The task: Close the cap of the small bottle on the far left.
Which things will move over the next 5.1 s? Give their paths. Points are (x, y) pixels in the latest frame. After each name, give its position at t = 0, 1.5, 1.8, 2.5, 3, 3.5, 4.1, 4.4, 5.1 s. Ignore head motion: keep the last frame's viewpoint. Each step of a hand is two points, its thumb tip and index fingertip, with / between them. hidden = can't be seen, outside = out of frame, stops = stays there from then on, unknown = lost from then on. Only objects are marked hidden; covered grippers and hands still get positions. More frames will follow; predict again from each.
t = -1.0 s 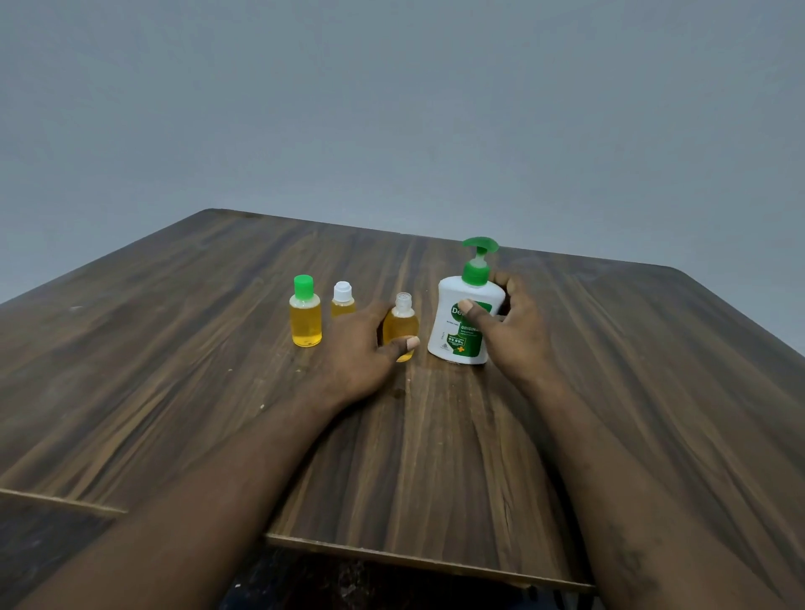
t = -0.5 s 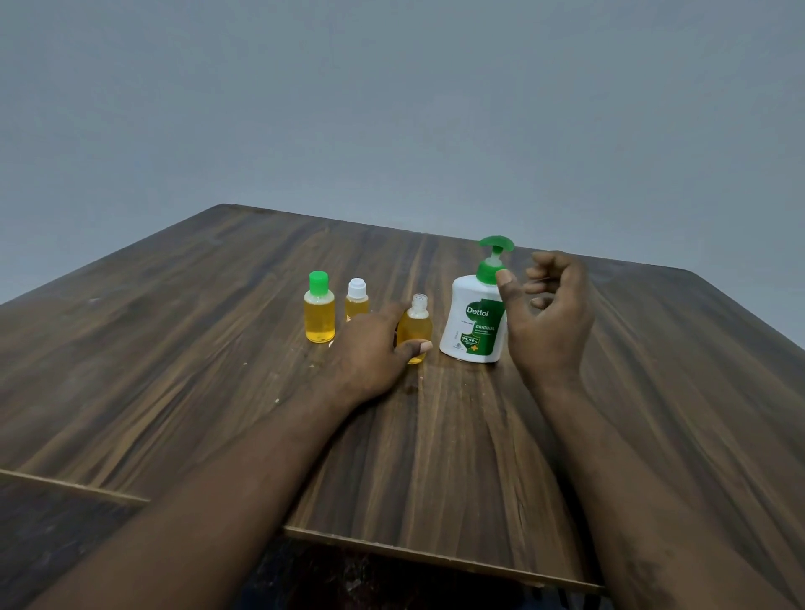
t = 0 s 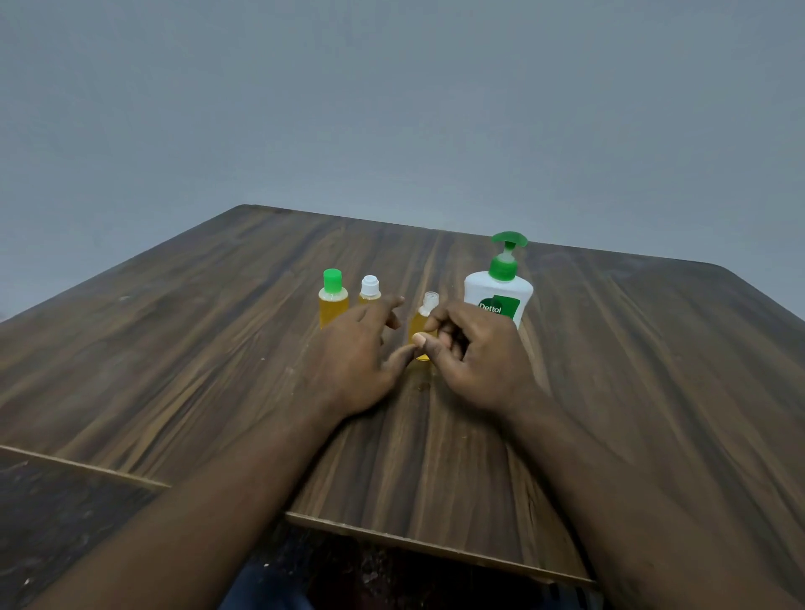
white bottle cap: hidden (454, 290) (436, 290) (432, 296) (430, 299) (434, 299) (433, 300) (428, 302) (425, 307)
left hand: (416, 342)/(400, 298) (428, 339)/(410, 308) (437, 339)/(424, 311) (432, 339)/(423, 312) (433, 337)/(421, 315) (435, 339)/(423, 312) (434, 341)/(421, 307) (431, 339)/(413, 324) (435, 347)/(411, 324)
right hand: (418, 336)/(430, 329) (457, 298)/(457, 266) (438, 300)/(438, 277) (429, 304)/(448, 284) (447, 300)/(460, 280) (440, 303)/(444, 280) (424, 302)/(436, 289) (418, 305)/(432, 291) (429, 311)/(417, 288)

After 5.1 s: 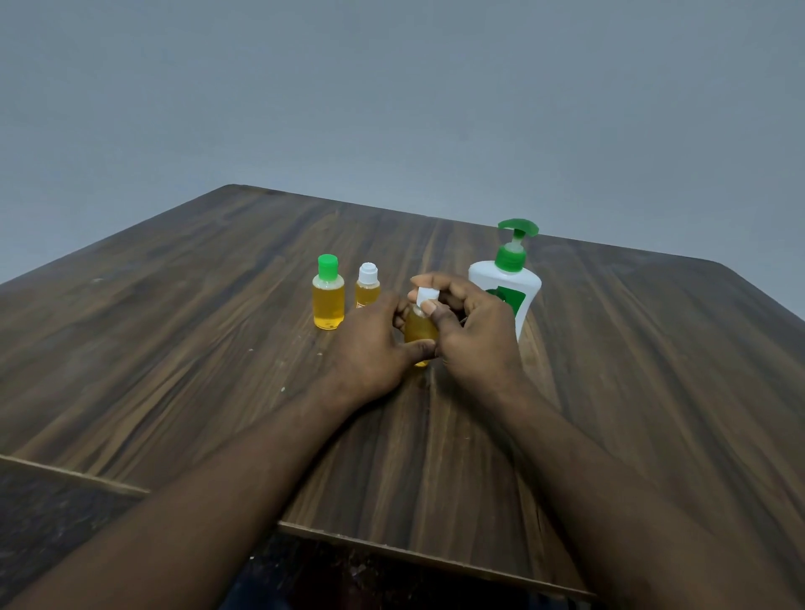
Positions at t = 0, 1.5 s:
small clear bottle of yellow liquid: (420, 331) (414, 308)
white bottle cap: (428, 298) (419, 274)
left hand: (437, 341)/(412, 316) (414, 337)/(395, 324)
right hand: (433, 302)/(420, 278) (517, 264)/(554, 257)

